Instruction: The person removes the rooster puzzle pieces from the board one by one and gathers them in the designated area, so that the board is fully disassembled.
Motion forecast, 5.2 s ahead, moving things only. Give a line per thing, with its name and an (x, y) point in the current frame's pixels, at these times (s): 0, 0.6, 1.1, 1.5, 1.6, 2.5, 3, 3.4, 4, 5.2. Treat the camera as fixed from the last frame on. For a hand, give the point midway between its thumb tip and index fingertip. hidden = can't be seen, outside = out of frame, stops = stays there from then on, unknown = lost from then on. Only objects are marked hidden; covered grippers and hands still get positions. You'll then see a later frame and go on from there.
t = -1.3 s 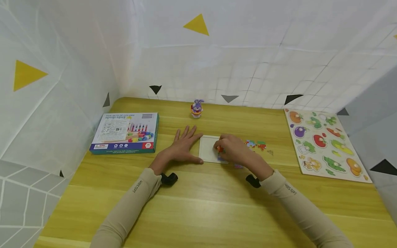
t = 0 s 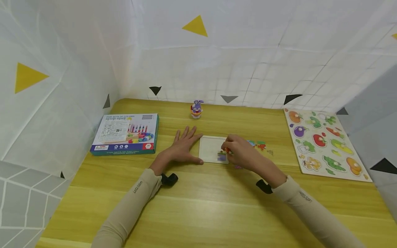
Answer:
red and orange jigsaw piece: (228, 150) (233, 152) (237, 154) (241, 153) (242, 153) (252, 154) (258, 155) (261, 154) (262, 155) hidden
right hand: (228, 153) (233, 156) (237, 156) (242, 156) (244, 156) (254, 158) (259, 158) (264, 157) (264, 157) (252, 156)

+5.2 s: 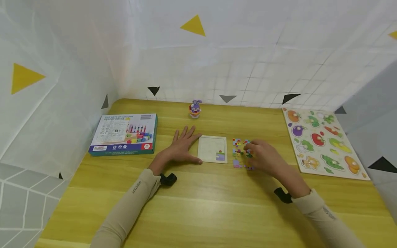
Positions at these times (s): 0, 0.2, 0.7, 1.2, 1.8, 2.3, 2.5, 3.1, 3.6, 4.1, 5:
purple and green corner jigsaw piece: (220, 157) (220, 157) (220, 157) (220, 157) (220, 157) (220, 157) (219, 157) (220, 156) (223, 160) (228, 163) (244, 165)
right hand: (251, 155) (245, 155) (236, 155) (230, 155) (224, 157) (223, 157) (222, 158) (222, 157) (225, 161) (229, 165) (245, 168)

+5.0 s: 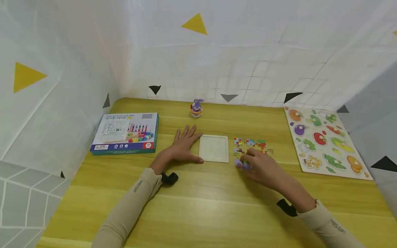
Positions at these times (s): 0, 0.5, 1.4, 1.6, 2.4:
purple and green corner jigsaw piece: (246, 165) (255, 164) (265, 165) stops
right hand: (247, 168) (256, 166) (266, 167) stops

